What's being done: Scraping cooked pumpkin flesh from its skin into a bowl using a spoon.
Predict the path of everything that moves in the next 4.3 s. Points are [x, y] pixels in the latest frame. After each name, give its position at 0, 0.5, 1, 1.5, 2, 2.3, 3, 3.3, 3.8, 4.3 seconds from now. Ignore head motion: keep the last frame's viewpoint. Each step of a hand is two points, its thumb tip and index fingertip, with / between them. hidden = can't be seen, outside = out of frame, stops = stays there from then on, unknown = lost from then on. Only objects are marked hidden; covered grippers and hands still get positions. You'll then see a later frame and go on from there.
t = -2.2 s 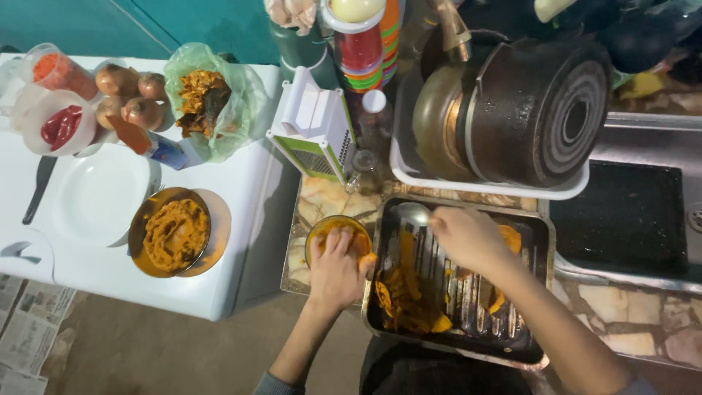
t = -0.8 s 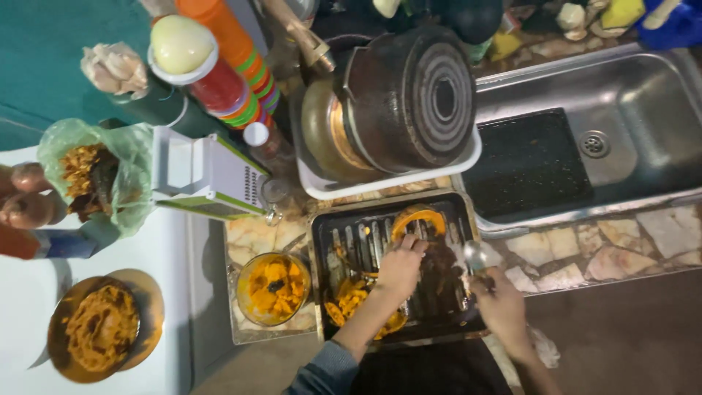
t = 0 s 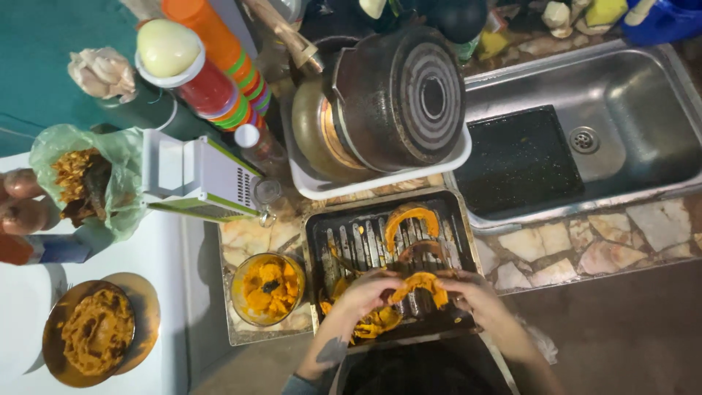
metal spoon: hidden hidden [435, 302] [393, 265] [379, 256] [377, 256] [380, 260] [392, 252] [382, 265] [382, 268]
roasted pumpkin slice with dark skin: [419, 283] [408, 286] [382, 269] [372, 279] [372, 280] [369, 282] [361, 274] stops
left hand: [403, 285]/[401, 276] [373, 289]/[378, 288] [369, 267]/[382, 257] [355, 264]/[367, 248] [363, 266]/[372, 253] [363, 265]/[372, 250] [354, 277]/[354, 258] [352, 278]/[349, 259] [359, 278]/[358, 258] [355, 276]/[357, 254]
right hand: [440, 284]/[439, 276] [430, 271]/[428, 273] [407, 270]/[401, 271] [401, 272]/[398, 264] [392, 267]/[387, 252] [397, 271]/[385, 254] [389, 266]/[390, 259] [405, 264]/[405, 259] [389, 271]/[392, 266] [387, 277]/[389, 265]

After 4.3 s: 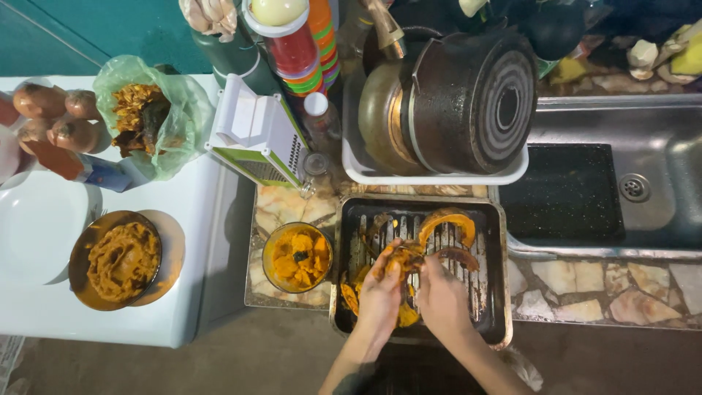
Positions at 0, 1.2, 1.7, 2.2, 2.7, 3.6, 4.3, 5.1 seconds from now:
metal spoon: [419, 261] [411, 271] [404, 277] [408, 293] [423, 294] [438, 285] [446, 282] [445, 268]
roasted pumpkin slice with dark skin: [401, 262] [396, 270] [392, 271] [391, 271] [387, 263] [389, 259] [375, 256] [387, 280]
left hand: [395, 262]/[401, 242] [371, 255]/[400, 252] [365, 259]/[395, 252] [359, 258]/[389, 248] [391, 268]/[386, 243] [412, 274]/[382, 239] [395, 270]/[364, 230] [385, 304]/[387, 287]
right hand: [423, 272]/[426, 261] [416, 288]/[417, 271] [412, 295]/[410, 270] [406, 304]/[409, 318] [423, 299]/[431, 322] [437, 291]/[443, 314] [442, 286]/[449, 310] [454, 281]/[447, 283]

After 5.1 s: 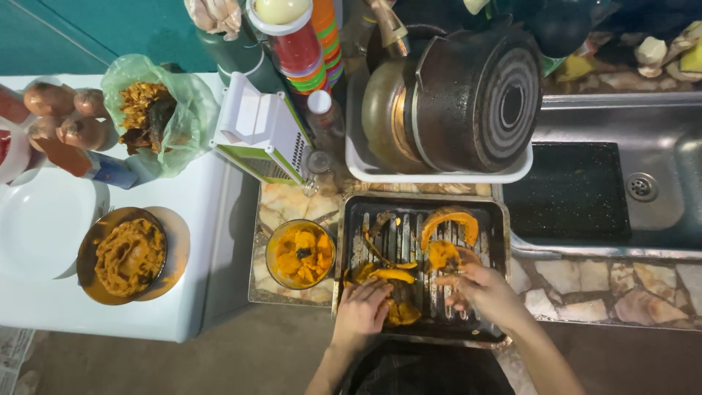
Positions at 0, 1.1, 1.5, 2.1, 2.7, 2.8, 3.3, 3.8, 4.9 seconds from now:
metal spoon: [448, 267] [333, 257] [393, 223] [442, 301] [451, 282] [454, 283] [454, 286] [438, 251] [417, 265]
small pumpkin scrap with skin: [381, 221] [381, 221] [381, 221] [381, 221] [381, 221] [381, 221] [391, 223] [408, 250] [397, 256]
thin strip of pumpkin skin: [385, 259] [385, 259] [385, 259] [400, 260] [406, 255] [408, 255] [408, 255] hidden hidden
left hand: [387, 303]/[390, 286] [323, 289]/[310, 256] [319, 270]/[311, 242] [378, 267]/[387, 251] [393, 276]/[390, 269] [386, 269]/[389, 256] [390, 235]/[382, 218] [404, 260]/[405, 243] [395, 264]/[396, 248]
right hand: [456, 280]/[449, 282] [351, 259]/[348, 262] [412, 234]/[407, 230] [457, 313]/[452, 303] [466, 298]/[464, 292] [467, 298]/[465, 291] [468, 302]/[467, 293] [456, 275]/[449, 244] [435, 284]/[423, 251]

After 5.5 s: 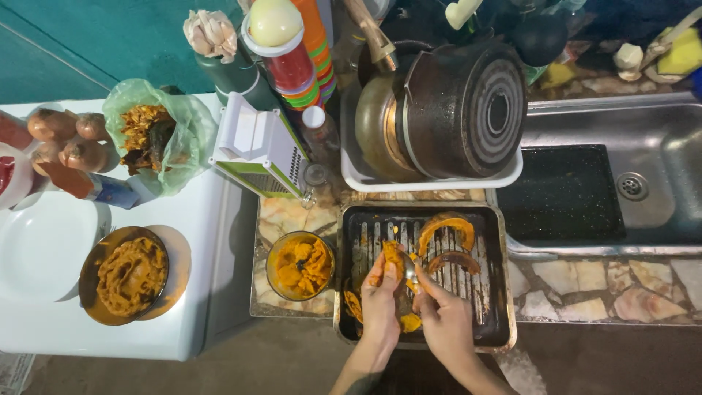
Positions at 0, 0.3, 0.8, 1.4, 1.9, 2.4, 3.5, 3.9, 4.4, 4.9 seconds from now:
metal spoon: [412, 273] [407, 277] [415, 275] [423, 274] [418, 272] [430, 270] [430, 275] [438, 267] stops
small pumpkin scrap with skin: [393, 258] [389, 260] [391, 264] [401, 263] [396, 261] [407, 257] [408, 257] [393, 274] hidden hidden
left hand: [391, 262]/[395, 247] [388, 267]/[392, 251] [385, 260]/[395, 258] [393, 254]/[401, 254] [387, 259]/[392, 257] [406, 265]/[406, 261] [400, 266]/[398, 257] [383, 276]/[379, 252] [419, 267]/[416, 256] [418, 265]/[416, 260]
right hand: [421, 296]/[418, 265] [418, 292]/[411, 273] [425, 288]/[417, 269] [432, 285]/[427, 262] [427, 286]/[420, 271] [434, 290]/[435, 268] [433, 292]/[437, 267] [443, 286]/[444, 266] stops

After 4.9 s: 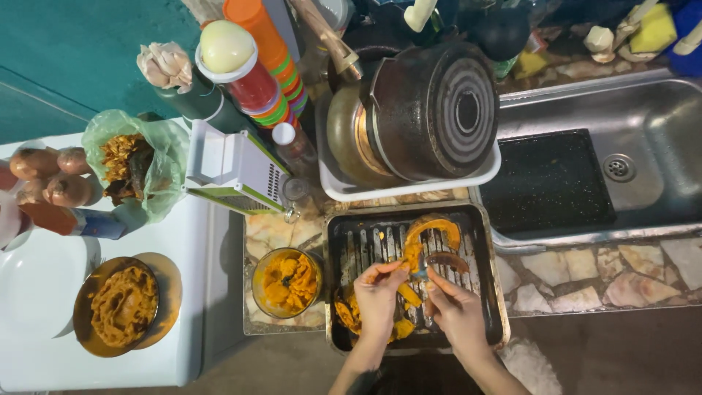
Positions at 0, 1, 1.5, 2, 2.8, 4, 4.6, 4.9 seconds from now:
metal spoon: [422, 273] [347, 283] [371, 271] [457, 281] [488, 285] [430, 251] [411, 244] [410, 251]
reddish-brown curved pumpkin slice: [446, 259] [446, 259] [446, 259] [446, 259] [449, 263] [399, 257] stops
left hand: [404, 270]/[402, 264] [343, 315]/[346, 281] [298, 292]/[294, 265] [358, 279]/[361, 254] [426, 266]/[437, 253] [386, 258]/[392, 242] stops
right hand: [430, 286]/[428, 268] [366, 287]/[361, 281] [390, 279]/[385, 276] [475, 304]/[464, 288] [494, 304]/[488, 280] [443, 272]/[439, 248] [428, 268]/[425, 243] [425, 273]/[419, 249]

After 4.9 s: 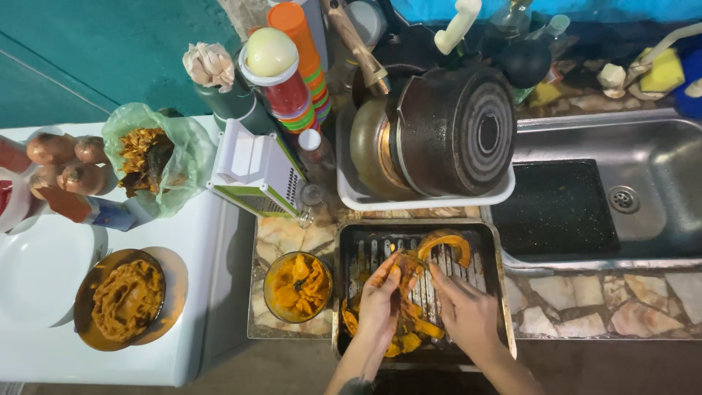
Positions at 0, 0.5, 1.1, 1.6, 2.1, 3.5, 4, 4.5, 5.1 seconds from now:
metal spoon: [422, 262] [425, 259] [422, 263] [420, 267] [427, 274] [425, 282] [421, 300] [420, 292] [361, 284]
reddish-brown curved pumpkin slice: [407, 271] [408, 269] [408, 267] [405, 271] [405, 268] [410, 280] [411, 285] [397, 299] [364, 325]
left hand: [395, 269]/[400, 252] [394, 268]/[401, 253] [396, 269]/[404, 253] [392, 266]/[403, 250] [394, 285]/[396, 265] [390, 279]/[399, 263] [395, 279]/[404, 262] [397, 281]/[400, 271] [340, 326]/[330, 290]
right hand: [436, 285]/[433, 261] [448, 287]/[439, 260] [441, 286]/[431, 263] [434, 294]/[429, 270] [433, 285]/[433, 275] [443, 303]/[441, 294] [429, 313]/[425, 311] [430, 302]/[427, 309] [372, 288]/[372, 282]

